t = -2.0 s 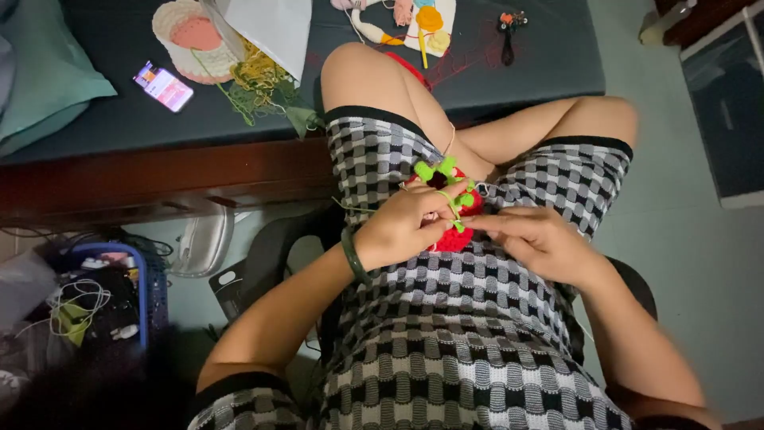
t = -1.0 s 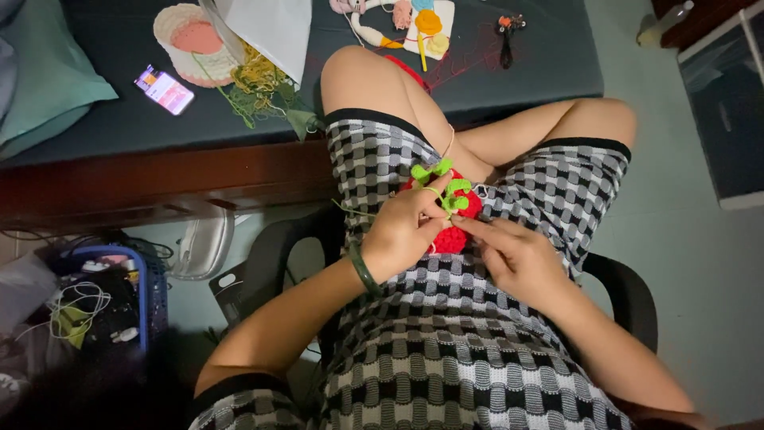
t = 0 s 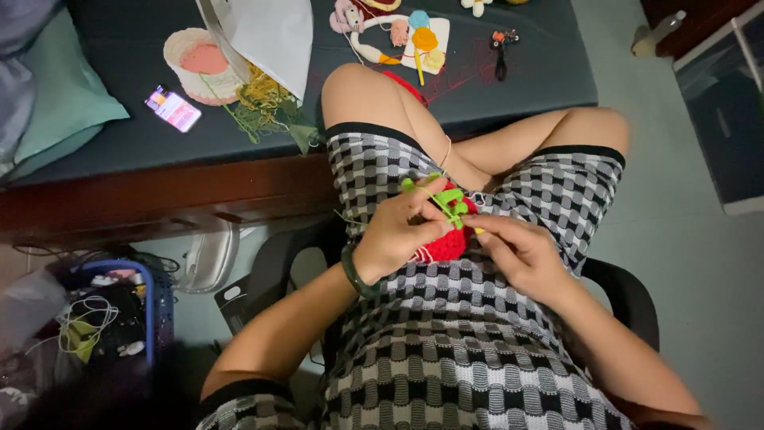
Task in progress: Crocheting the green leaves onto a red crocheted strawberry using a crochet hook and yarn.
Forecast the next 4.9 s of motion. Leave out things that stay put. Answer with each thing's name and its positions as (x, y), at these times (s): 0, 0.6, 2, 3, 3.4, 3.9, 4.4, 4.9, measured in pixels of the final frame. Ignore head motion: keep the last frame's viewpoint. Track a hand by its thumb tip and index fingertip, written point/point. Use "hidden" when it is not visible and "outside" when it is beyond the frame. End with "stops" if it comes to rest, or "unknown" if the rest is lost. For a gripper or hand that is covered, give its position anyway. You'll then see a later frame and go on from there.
yellow-handled crochet hook: (480, 231) (483, 240) (474, 245) (482, 245) (478, 244) (470, 227) (480, 234) (483, 251)
left hand: (446, 228)/(448, 190) (450, 235)/(456, 194) (456, 231)/(454, 176) (446, 235)/(459, 186) (453, 238)/(461, 189) (447, 226)/(450, 223) (440, 232)/(446, 231) (442, 239)/(465, 193)
right hand: (483, 234)/(466, 218) (488, 247)/(464, 230) (471, 234)/(463, 211) (491, 248)/(466, 223) (488, 248)/(456, 225) (472, 233)/(468, 210) (485, 242)/(477, 234) (494, 256)/(466, 231)

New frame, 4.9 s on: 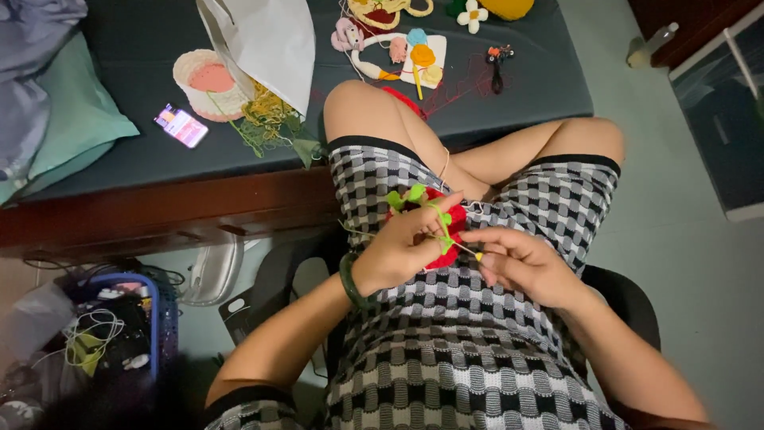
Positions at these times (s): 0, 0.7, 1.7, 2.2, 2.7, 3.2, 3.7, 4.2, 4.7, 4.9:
yellow-handled crochet hook: (479, 256) (471, 247) (475, 236) (474, 238) (470, 238) (467, 234) (473, 238) (477, 247) (471, 237) (466, 239)
left hand: (439, 244)/(460, 199) (446, 237)/(443, 239) (442, 234)/(451, 222) (441, 239)/(453, 203) (437, 235)/(450, 207) (446, 219)/(443, 218) (442, 233)/(447, 218) (444, 235)/(445, 228) (448, 233)/(451, 213) (444, 236)/(452, 212)
right hand: (490, 260)/(462, 236) (480, 251)/(455, 231) (494, 239)/(460, 227) (495, 247)/(460, 232) (487, 249)/(456, 235) (471, 239)/(460, 218) (488, 243)/(463, 227) (492, 252)/(462, 237) (482, 242)/(457, 224) (478, 243)/(453, 228)

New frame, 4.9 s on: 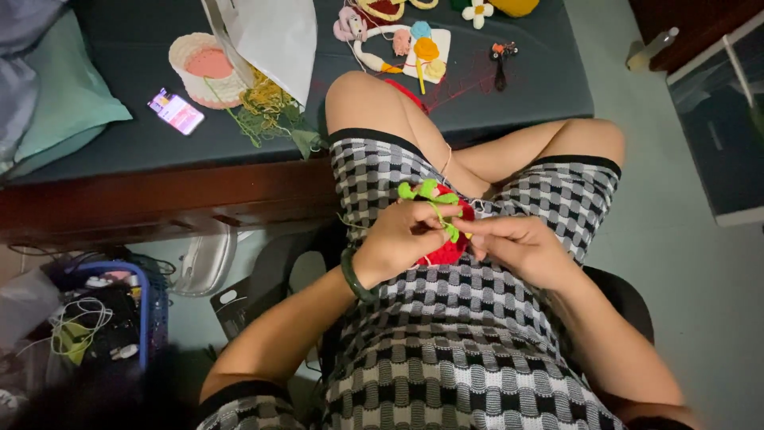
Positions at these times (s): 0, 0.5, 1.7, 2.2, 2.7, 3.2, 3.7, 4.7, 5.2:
yellow-handled crochet hook: (470, 236) (476, 247) (483, 253) (479, 249) (485, 235) (488, 248) (480, 250) (475, 225) (475, 234)
left hand: (448, 233)/(457, 208) (456, 231)/(461, 199) (449, 244)/(465, 193) (458, 232)/(452, 228) (447, 239)/(447, 180) (438, 240)/(454, 186) (445, 246)/(460, 200) (448, 226)/(456, 197) (444, 233)/(454, 211)
right hand: (482, 241)/(457, 225) (471, 236)/(460, 218) (486, 252)/(458, 227) (476, 237)/(465, 219) (485, 240)/(486, 219) (488, 249)/(480, 242) (487, 254)/(459, 232) (482, 229)/(459, 216) (499, 238)/(461, 227)

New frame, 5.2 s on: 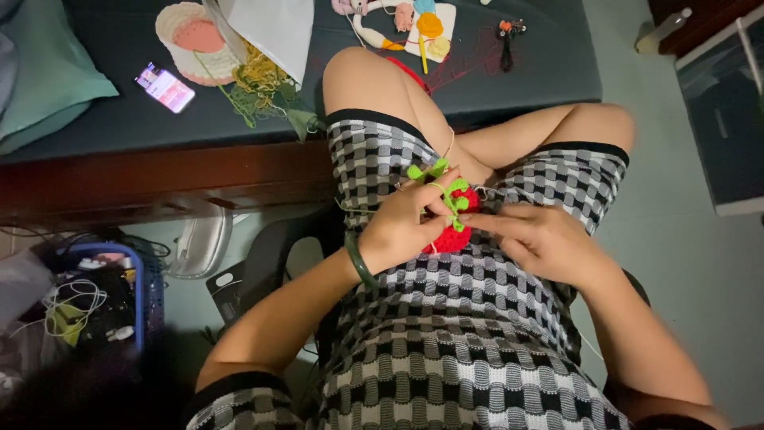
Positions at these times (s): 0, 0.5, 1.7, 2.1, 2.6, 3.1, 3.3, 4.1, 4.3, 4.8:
red crocheted strawberry with green leaves: (448, 217) (447, 215) (448, 211) (448, 211) (445, 214) (433, 209) (426, 212) (429, 213) (432, 212) (457, 207)
yellow-handled crochet hook: (480, 225) (476, 226) (473, 226) (475, 220) (481, 227) (472, 224) (464, 219) (451, 213) (455, 220) (488, 204)
left hand: (448, 223)/(458, 200) (446, 222)/(457, 174) (450, 213)/(441, 169) (461, 219)/(446, 168) (451, 221)/(444, 161) (429, 213)/(430, 201) (423, 214)/(422, 159) (424, 215)/(436, 167) (431, 205)/(424, 204) (454, 207)/(458, 142)
right hand: (505, 229)/(466, 217) (499, 238)/(458, 222) (475, 233)/(459, 216) (478, 222)/(474, 208) (501, 235)/(471, 222) (475, 230)/(447, 217) (470, 227)/(447, 210) (454, 216)/(431, 201) (449, 208)/(439, 187) (486, 213)/(485, 181)

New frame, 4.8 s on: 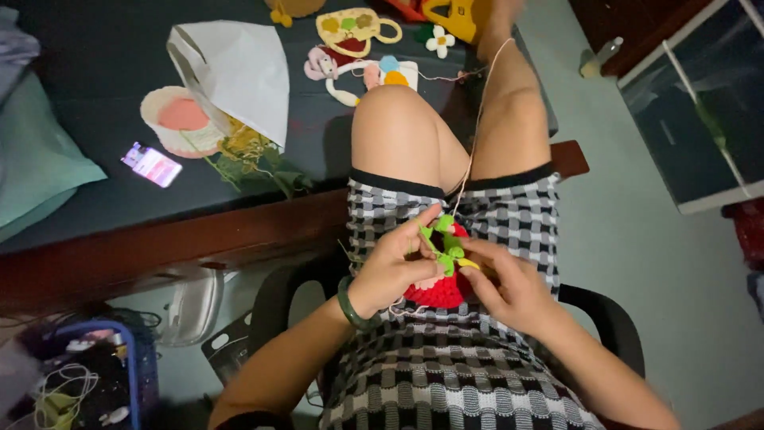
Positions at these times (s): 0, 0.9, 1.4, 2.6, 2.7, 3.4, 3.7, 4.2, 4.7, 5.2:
red crocheted strawberry with green leaves: (442, 268) (452, 281) (471, 304) (482, 309) (479, 295) (475, 276) (464, 263) (464, 270) stops
yellow-handled crochet hook: (469, 264) (482, 286) (500, 300) (510, 282) (520, 278) (506, 265) (490, 260) (497, 267) (499, 272) (500, 282)
left hand: (439, 269)/(436, 208) (453, 283)/(465, 226) (473, 301)/(488, 245) (484, 276)/(489, 271) (494, 272)/(498, 271) (488, 260)/(500, 220) (477, 257)/(480, 254) (466, 270)/(482, 217) (474, 268)/(484, 215) (475, 270)/(490, 232)
right hand: (468, 272)/(464, 244) (491, 289)/(468, 260) (509, 306)/(483, 281) (517, 288)/(493, 264) (522, 282)/(499, 262) (510, 267)/(494, 246) (496, 265)/(486, 244) (504, 272)/(507, 243) (493, 277)/(488, 260) (484, 282)/(482, 280)

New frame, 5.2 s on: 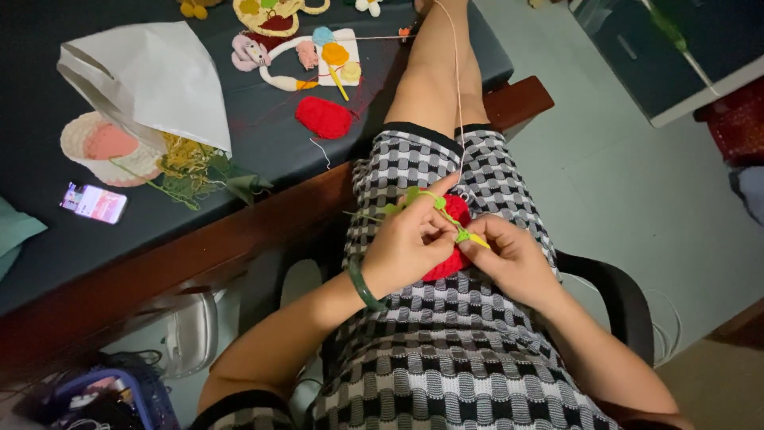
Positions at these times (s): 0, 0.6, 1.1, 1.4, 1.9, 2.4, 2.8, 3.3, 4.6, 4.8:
red crocheted strawberry with green leaves: (444, 238) (442, 240) (440, 238) (440, 237) (440, 237) (441, 237) (443, 236) (435, 230) (398, 219) (413, 223)
yellow-handled crochet hook: (479, 240) (476, 240) (482, 239) (485, 238) (487, 238) (490, 246) (485, 246) (469, 236) (460, 201) (474, 208)
left hand: (449, 235)/(455, 191) (448, 238)/(451, 174) (453, 240)/(447, 168) (454, 242)/(442, 164) (447, 242)/(440, 164) (441, 241)/(449, 171) (448, 241)/(454, 176) (444, 229)/(449, 230) (419, 205)/(434, 157) (449, 200)/(445, 144)
right hand: (462, 245)/(460, 242) (464, 248)/(460, 248) (473, 247)/(470, 232) (480, 244)/(476, 233) (482, 243)/(479, 232) (485, 250)/(480, 245) (490, 249)/(465, 226) (476, 243)/(463, 218) (469, 202)/(454, 173) (474, 195)/(465, 163)

